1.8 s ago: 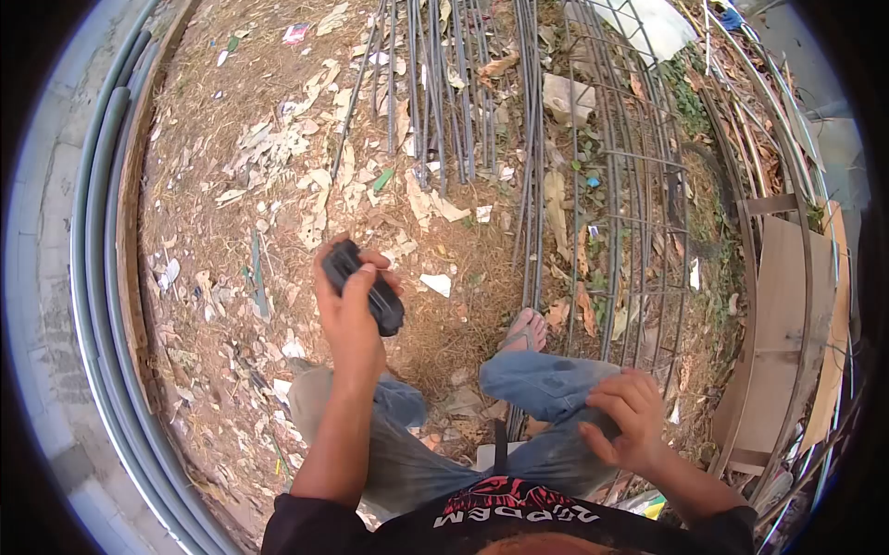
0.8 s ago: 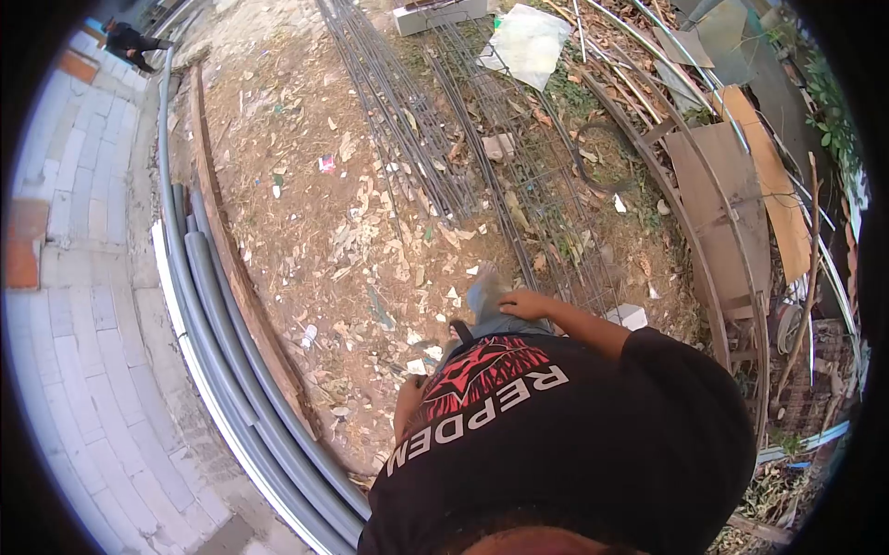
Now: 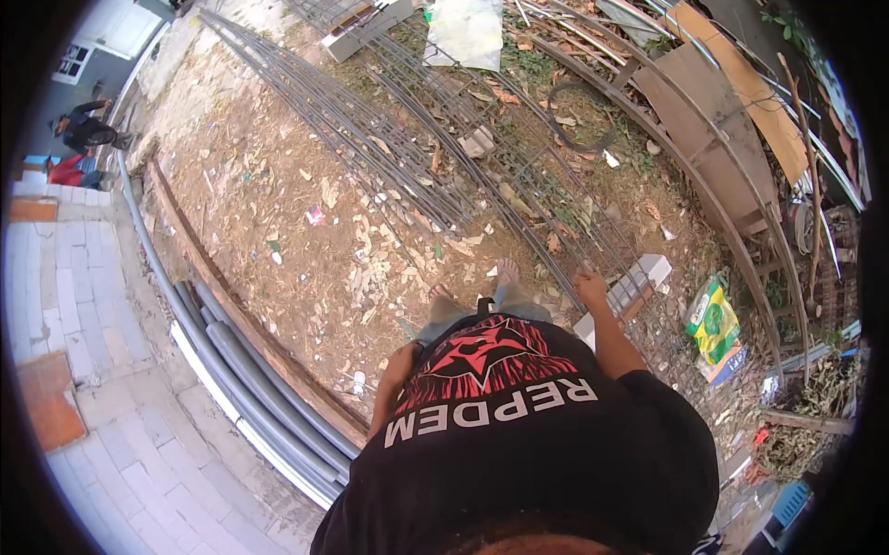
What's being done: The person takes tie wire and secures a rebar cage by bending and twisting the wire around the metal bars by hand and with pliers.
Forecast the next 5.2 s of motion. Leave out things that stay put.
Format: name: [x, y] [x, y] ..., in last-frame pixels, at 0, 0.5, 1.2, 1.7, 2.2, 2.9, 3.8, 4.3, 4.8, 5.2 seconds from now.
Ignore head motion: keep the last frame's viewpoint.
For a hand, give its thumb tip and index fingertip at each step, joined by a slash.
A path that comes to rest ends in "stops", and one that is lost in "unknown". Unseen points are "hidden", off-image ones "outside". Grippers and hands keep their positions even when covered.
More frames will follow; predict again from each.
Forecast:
small black handheld device: hidden hidden [417, 277] [400, 191] [365, 100] [427, 39] outside outside outside outside
left hand: [421, 346]/[418, 344] [404, 326]/[407, 326] [416, 289]/[411, 268] [403, 196]/[389, 184] [370, 104]/[367, 102] [430, 36]/[424, 38] outside outside outside outside
right hand: [573, 279]/[572, 274] [538, 356]/[539, 353] [583, 195]/[582, 191] [540, 213]/[541, 214] [536, 107]/[536, 108] [542, 6]/[542, 11] outside outside outside outside

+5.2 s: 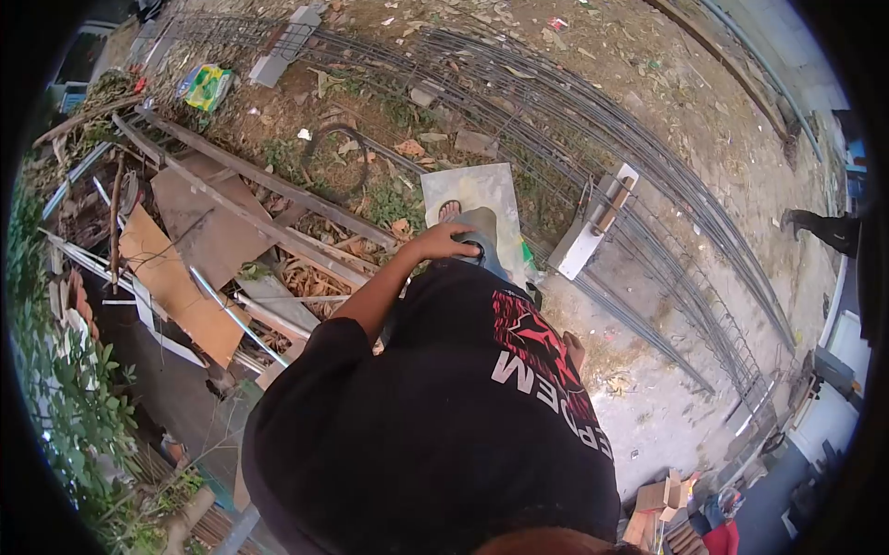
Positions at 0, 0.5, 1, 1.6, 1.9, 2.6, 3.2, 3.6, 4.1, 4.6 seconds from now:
small black handheld device: [469, 246] [415, 214] hidden hidden hidden hidden hidden hidden hidden hidden
left hand: [476, 253]/[472, 231] [421, 217]/[427, 203] [417, 218]/[424, 206] [443, 231]/[448, 219] [431, 222]/[432, 212] [403, 242]/[405, 243] [388, 124]/[389, 131] [450, 185]/[455, 195] [583, 123]/[586, 128] [531, 14]/[528, 26]
right hand: [567, 334]/[566, 331] [557, 312]/[557, 311] [538, 303]/[538, 301] [587, 286]/[585, 284] [578, 278]/[576, 277] [586, 237]/[584, 239] [594, 109]/[592, 113] [565, 37]/[565, 41] outside outside

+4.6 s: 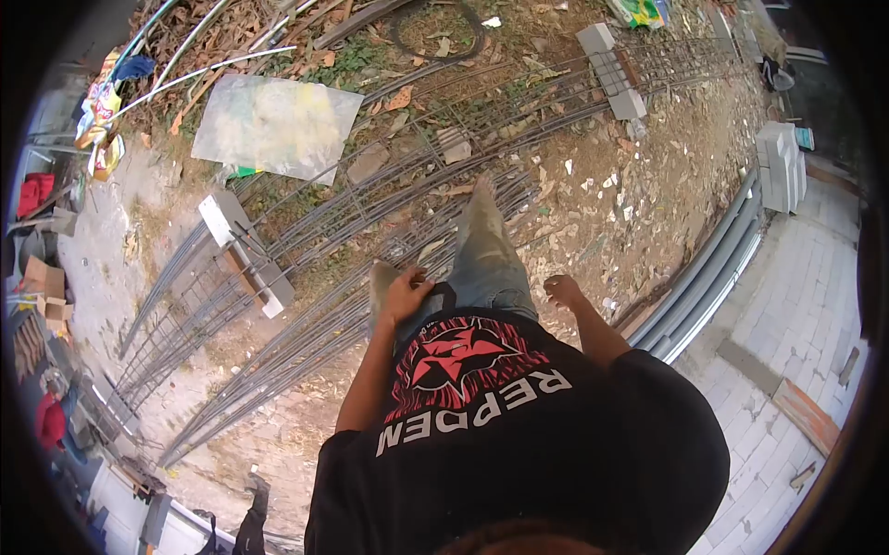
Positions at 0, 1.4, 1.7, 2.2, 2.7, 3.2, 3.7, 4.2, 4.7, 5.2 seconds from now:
coil of dark tie wire: [436, 29] [439, 36] outside [488, 76] [407, 405] [395, 458] [326, 471] [283, 466] [272, 473] [276, 474]
left hand: [431, 278]/[423, 267] [537, 142]/[529, 135] [543, 148]/[534, 143] [538, 122]/[524, 109] [470, 410]/[472, 402] [423, 459]/[416, 451] [351, 489]/[344, 479] [314, 483]/[320, 475] [293, 496]/[287, 485] [284, 495]/[280, 488]
right hand: [543, 285]/[541, 284] [433, 51]/[438, 47] outside [569, 95]/[561, 90] [481, 394]/[475, 390] [438, 455]/[432, 452] [359, 483]/[356, 477] [321, 486]/[320, 482] [317, 497]/[316, 493] [302, 494]/[296, 489]

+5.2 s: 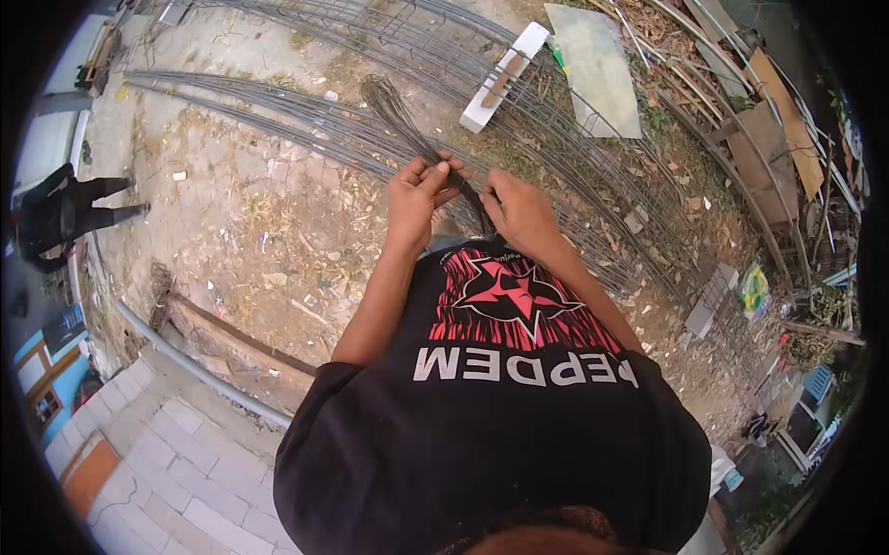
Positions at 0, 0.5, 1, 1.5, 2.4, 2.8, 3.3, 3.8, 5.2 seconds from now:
coil of dark tie wire: [431, 150] [377, 164] [406, 146] [582, 267] [594, 315] stops
thin strand of tie wire: hidden [606, 216] [626, 365] [617, 440] [661, 322] [490, 204] [476, 220] [592, 288] [633, 248]
left hand: [445, 166]/[448, 159] [340, 137]/[348, 132] [464, 141]/[468, 145] [624, 318]/[620, 311] [666, 306]/[641, 321] [378, 55]/[388, 100] [409, 110]/[400, 114] [562, 285]/[557, 286] [633, 255]/[630, 253]
right hand: [487, 196]/[490, 186] [617, 223]/[613, 222] [629, 365]/[627, 360] [615, 442]/[617, 436] [651, 342]/[657, 330] [533, 263]/[535, 254] [543, 318]/[541, 304] [606, 319]/[619, 292] [621, 271]/[620, 262]

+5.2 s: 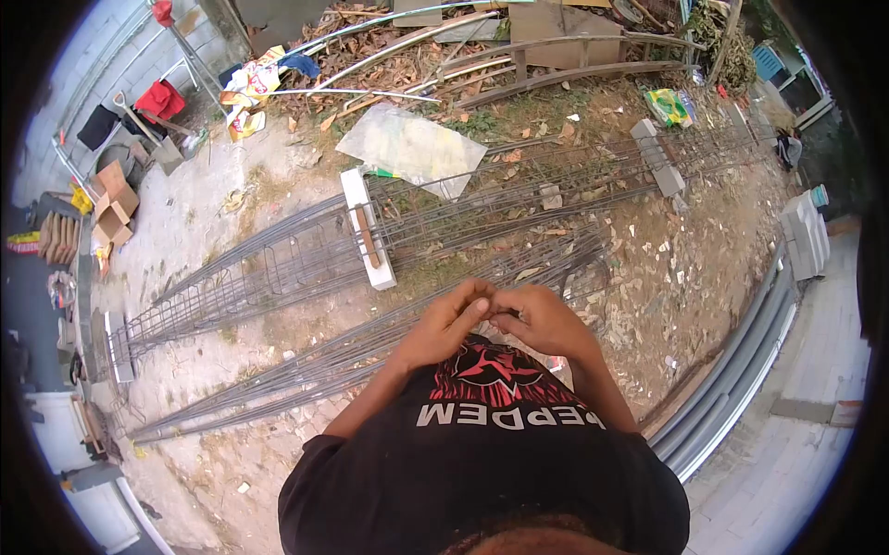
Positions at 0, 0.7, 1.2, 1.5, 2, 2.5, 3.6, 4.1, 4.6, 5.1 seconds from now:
thin strand of tie wire: [490, 300] [472, 279] [444, 266] [437, 256] [327, 238] [363, 200] [431, 265] [419, 238] [441, 241] [425, 242]
left hand: [489, 309]/[496, 301] [460, 301]/[467, 308] [439, 288]/[449, 297] [420, 257]/[432, 268] [215, 170]/[224, 166] [231, 137]/[245, 133] [377, 195]/[384, 195] [358, 192]/[367, 192] [431, 222]/[438, 224] [417, 231]/[413, 231]
right hand: [500, 321]/[496, 315] [483, 270]/[483, 265] [451, 269]/[444, 256] [435, 278]/[440, 247] [438, 324]/[443, 313] [492, 252]/[493, 255] [462, 300]/[471, 278] [477, 288]/[473, 296] [447, 247]/[445, 243] [437, 253]/[436, 252]

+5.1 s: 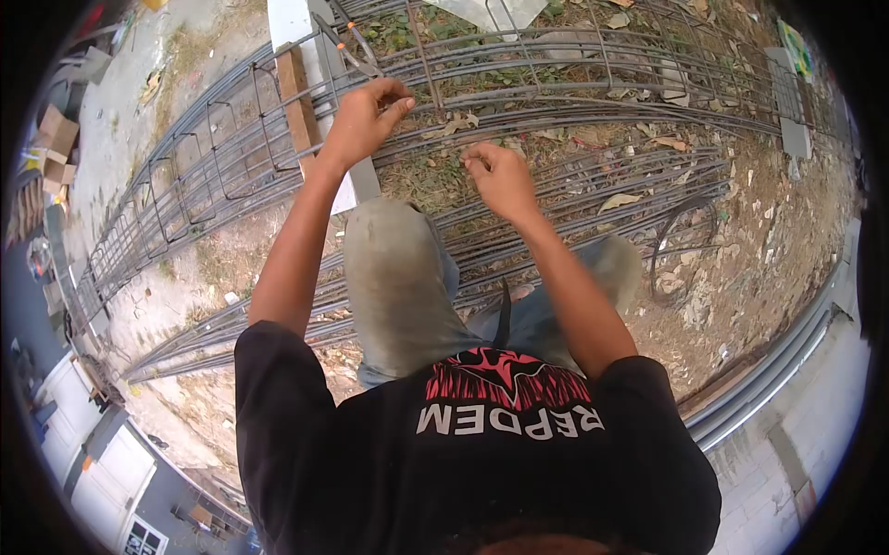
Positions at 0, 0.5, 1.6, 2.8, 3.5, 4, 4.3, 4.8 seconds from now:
thin strand of tie wire: [438, 132] [448, 126] [446, 111] [445, 111] [441, 97] [437, 118] [442, 117] [446, 116]
left hand: [416, 104]/[406, 101] [441, 104]/[425, 107] [439, 104]/[429, 106] [442, 112]/[428, 107] [442, 115]/[428, 107] [438, 96]/[433, 101] [442, 99]/[436, 103] [445, 105]/[432, 107]
right hand: [469, 163]/[467, 157] [466, 153]/[464, 148] [457, 122]/[462, 119] [474, 135]/[479, 113] [476, 210]/[475, 200] [447, 134]/[440, 138] [442, 139]/[446, 137] [447, 122]/[450, 130]

